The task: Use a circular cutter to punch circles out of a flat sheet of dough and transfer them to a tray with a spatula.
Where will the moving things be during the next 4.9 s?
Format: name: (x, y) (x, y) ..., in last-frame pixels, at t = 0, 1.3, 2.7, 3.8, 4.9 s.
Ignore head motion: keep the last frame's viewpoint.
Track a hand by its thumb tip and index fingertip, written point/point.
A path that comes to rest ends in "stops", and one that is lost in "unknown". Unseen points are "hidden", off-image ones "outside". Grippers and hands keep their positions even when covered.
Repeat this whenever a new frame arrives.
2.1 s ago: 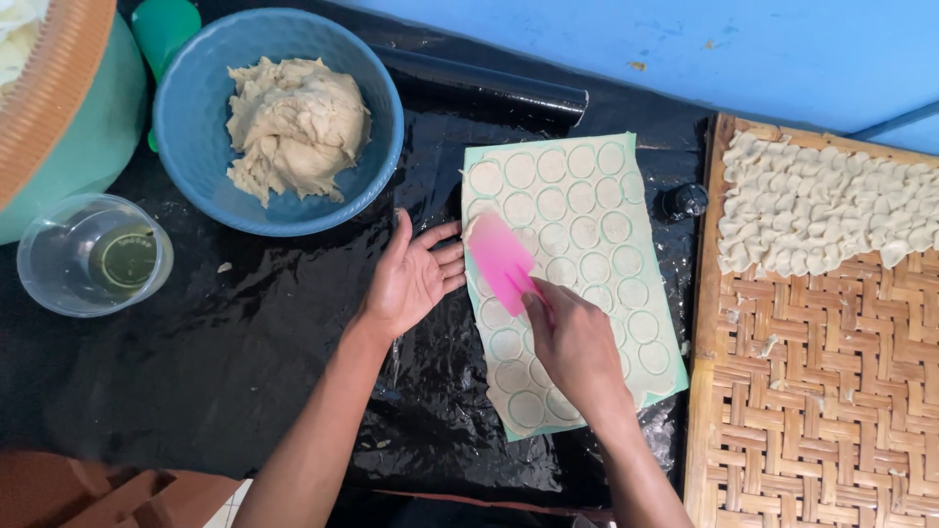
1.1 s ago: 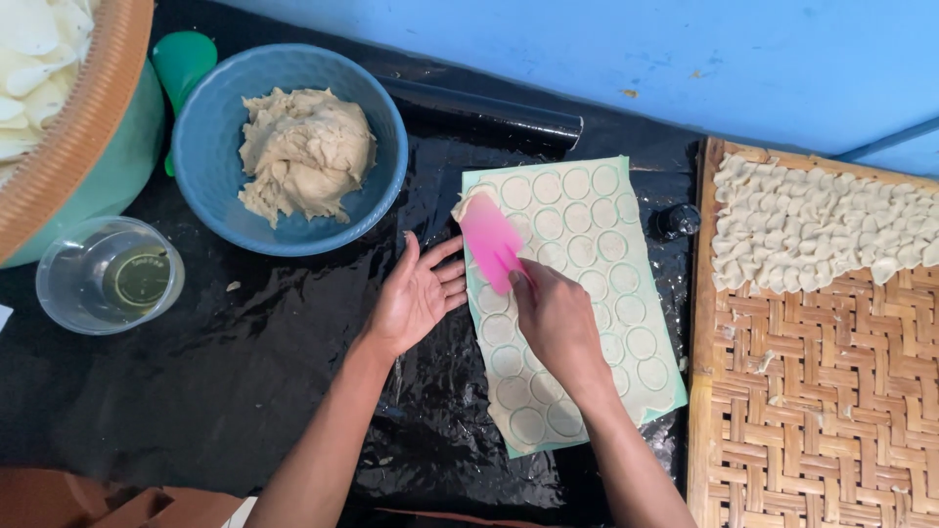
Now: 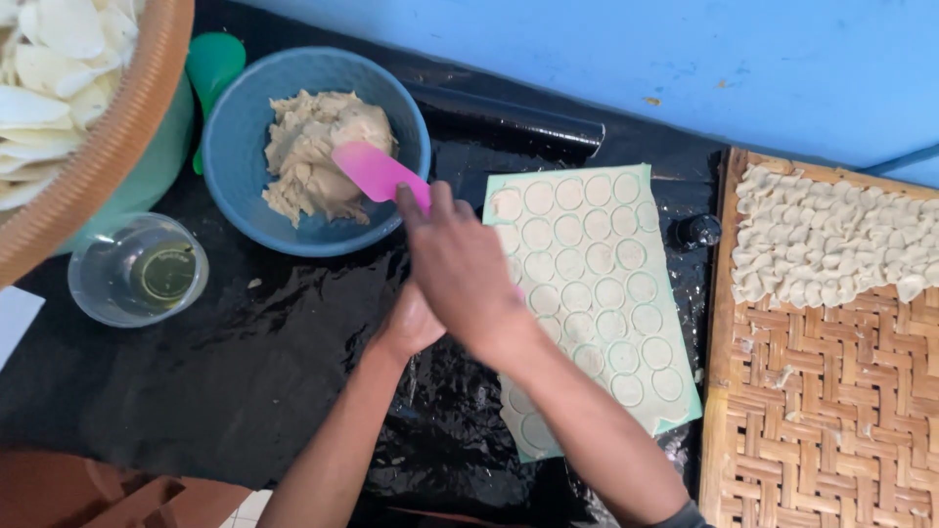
pink spatula: (384, 176) (519, 361) (473, 277) (574, 288) (557, 306)
dough scrap: hidden (488, 324) (423, 234) hidden hidden
left hand: (423, 251)/(462, 239) (427, 243)/(488, 248) (423, 246)/(476, 242) (459, 278)/(484, 247) (463, 278)/(487, 249)
right hand: (431, 241)/(409, 181) (551, 410)/(547, 370) (513, 334)/(511, 290) (584, 326)/(584, 309) (578, 363)/(585, 352)

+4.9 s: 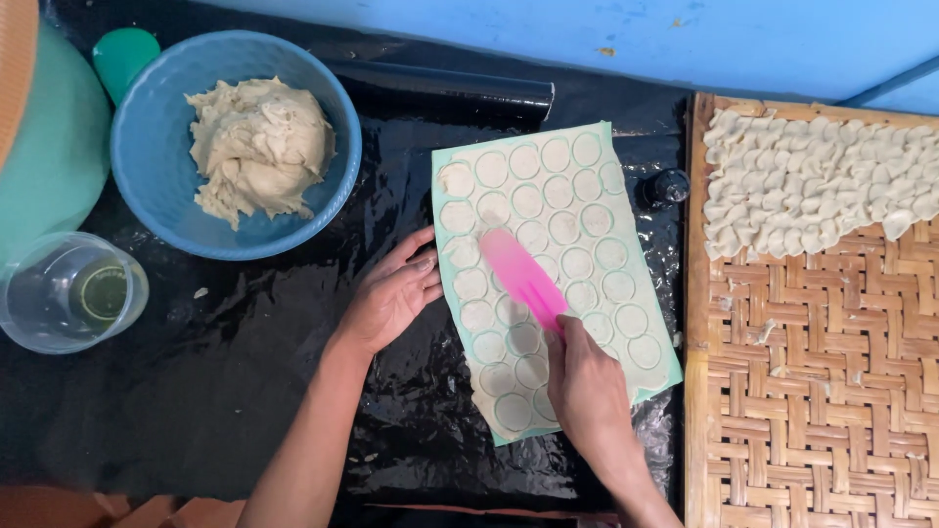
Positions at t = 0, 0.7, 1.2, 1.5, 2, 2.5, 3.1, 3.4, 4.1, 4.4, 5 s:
pink spatula: (527, 280) (526, 278) (519, 275) (515, 275) (568, 267) (872, 323) (874, 313) (915, 323) (679, 275) stops
green mat with dough sheet: (552, 282) (550, 284) (553, 285) (555, 285) (537, 276) (570, 271) (607, 289) (655, 290) (673, 328) stops
dough circle: (464, 251) (464, 251) (464, 251) (462, 251) (525, 229) (880, 275) (856, 266) hidden hidden hidden hidden
left hand: (422, 263)/(446, 229) (422, 266)/(446, 229) (425, 266)/(447, 229) (424, 264)/(448, 229) (440, 254)/(446, 228) (441, 253)/(458, 220) (479, 224)/(501, 199) (538, 225)/(559, 208) (587, 226)/(610, 213) stops
right hand: (553, 336)/(560, 324) (555, 332)/(561, 324) (543, 321)/(550, 319) (540, 321)/(539, 330) (588, 325)/(565, 329) (860, 372)/(837, 373) (873, 355)/(862, 355) (900, 369)/(902, 369) (676, 337)/(684, 329) (674, 336)/(681, 329) (677, 326)/(677, 330)

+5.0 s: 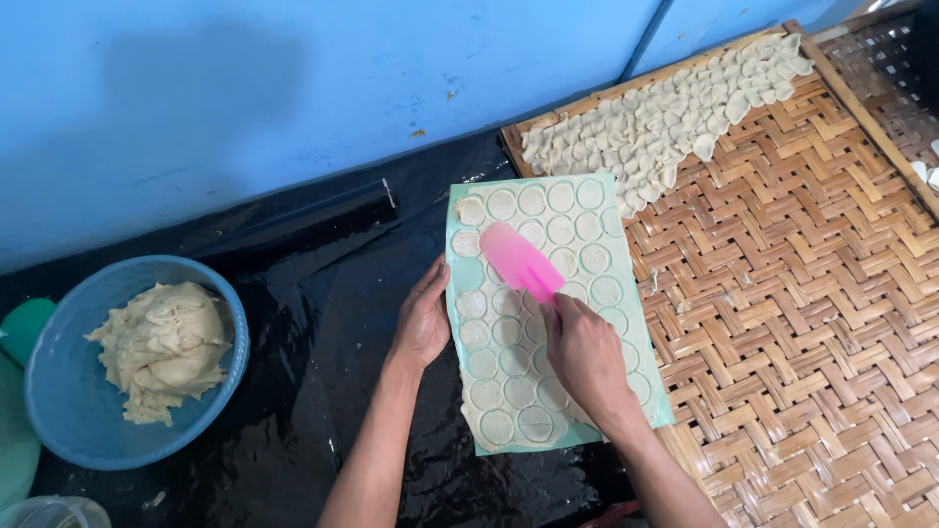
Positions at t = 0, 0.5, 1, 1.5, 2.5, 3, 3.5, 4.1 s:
pink spatula: (522, 264) (513, 263) (623, 237) (717, 189) (528, 240) (521, 232) (501, 244) (713, 196)
dough circle: (467, 242) (466, 243) (604, 205) (721, 149) hidden hidden hidden hidden
dough circle: (469, 210) (469, 210) (469, 210) (469, 210) (469, 210) (469, 210) (450, 227) (720, 157)
right hand: (545, 307)/(554, 308) (538, 307)/(544, 302) (641, 284)/(632, 295) (722, 226)/(718, 245) (551, 289)/(559, 275) (544, 277)/(551, 270) (535, 286)/(534, 284) (720, 238)/(714, 258)

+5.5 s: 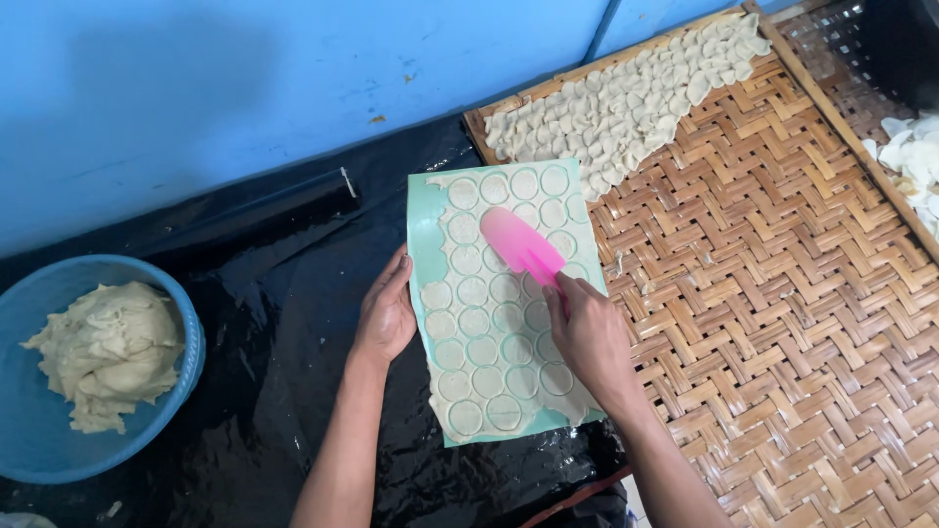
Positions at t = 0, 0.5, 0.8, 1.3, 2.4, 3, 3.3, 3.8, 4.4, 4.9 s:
pink spatula: (524, 248) (509, 245) (523, 240) (704, 186) (528, 234) (513, 220) (505, 218) (586, 215) (680, 202) (556, 260)
dough circle: (464, 229) (463, 228) (476, 217) (685, 151) hidden hidden hidden hidden hidden hidden
dough circle: (464, 192) (464, 192) (464, 192) (464, 192) (464, 192) (464, 192) (460, 196) (560, 182) (657, 171) hidden
right hand: (547, 289)/(555, 280) (537, 285)/(544, 276) (554, 286)/(547, 283) (704, 225)/(694, 235) (553, 281)/(561, 267) (532, 266)/(539, 254) (531, 264)/(539, 252) (601, 266)/(594, 273) (682, 235)/(684, 243) (586, 301)/(592, 288)

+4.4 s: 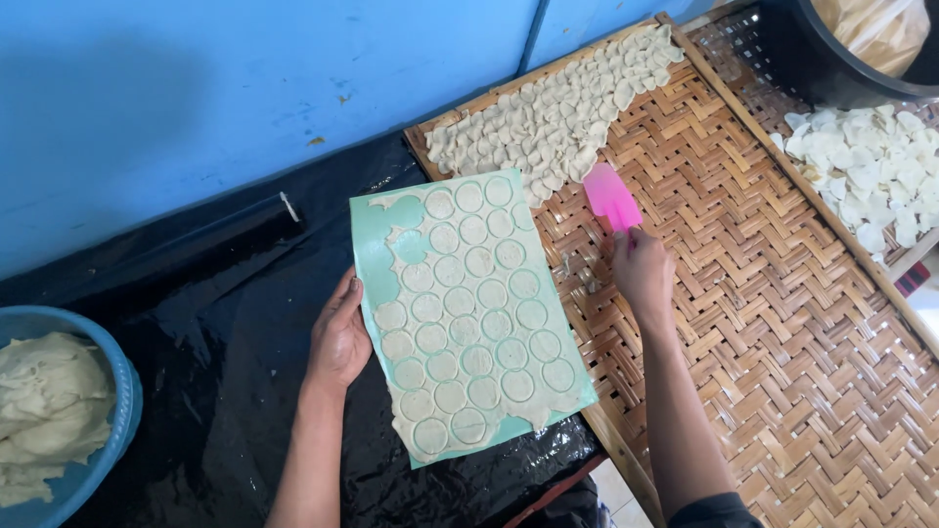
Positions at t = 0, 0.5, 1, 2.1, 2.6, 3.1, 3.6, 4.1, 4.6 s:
pink spatula: (613, 199) (501, 265) (497, 279) (560, 238) (601, 197) (578, 214) (467, 281) (455, 283) (537, 249)
dough circle: (449, 270) (449, 270) (449, 270) (530, 205) (579, 164) hidden hidden hidden hidden
dough circle: (418, 277) (418, 277) (418, 277) (418, 277) (418, 277) (418, 277) (418, 277) (407, 273) (508, 221)
right hand: (618, 230)/(621, 237) (534, 303)/(538, 290) (527, 317)/(532, 306) (583, 287)/(572, 282) (611, 233)/(612, 235) (598, 260)/(605, 254) (498, 318)/(503, 302) (491, 319)/(495, 306) (561, 299)/(550, 303)

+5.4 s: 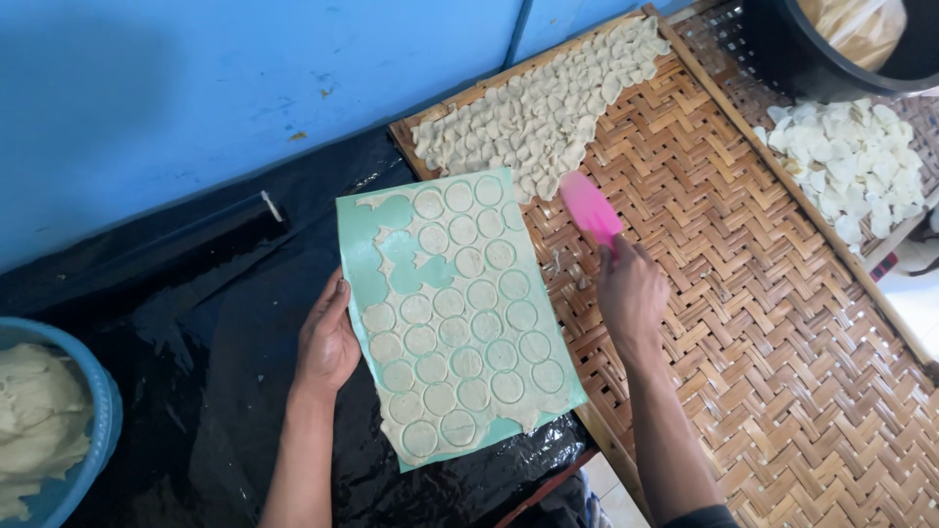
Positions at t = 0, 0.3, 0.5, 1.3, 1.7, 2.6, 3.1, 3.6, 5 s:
pink spatula: (591, 210) (501, 248) (494, 252) (477, 253) (605, 199) (631, 181) (548, 242) (508, 213) (578, 189)
green mat with dough sheet: (455, 314) (457, 309) (458, 311) (456, 312) (457, 313) (457, 311) (473, 292) stops
dough circle: (433, 238) (433, 238) (433, 238) (425, 237) (588, 166) (594, 150) hidden hidden hidden
dough circle: (428, 204) (428, 204) (428, 204) (428, 204) (428, 204) (428, 204) (428, 204) (428, 204) (560, 155)
left hand: (342, 285)/(358, 256) (344, 285)/(357, 258) (343, 286)/(358, 258) (343, 285)/(358, 258) (345, 282)/(360, 257) (353, 267)/(366, 250) (367, 248)/(381, 229) stops
right hand: (605, 248)/(614, 242) (535, 286)/(542, 272) (520, 290)/(528, 277) (509, 293)/(514, 285) (613, 238)/(613, 239) (639, 217)/(647, 217) (571, 286)/(580, 275) (529, 256)/(538, 246) (591, 239)/(581, 240)

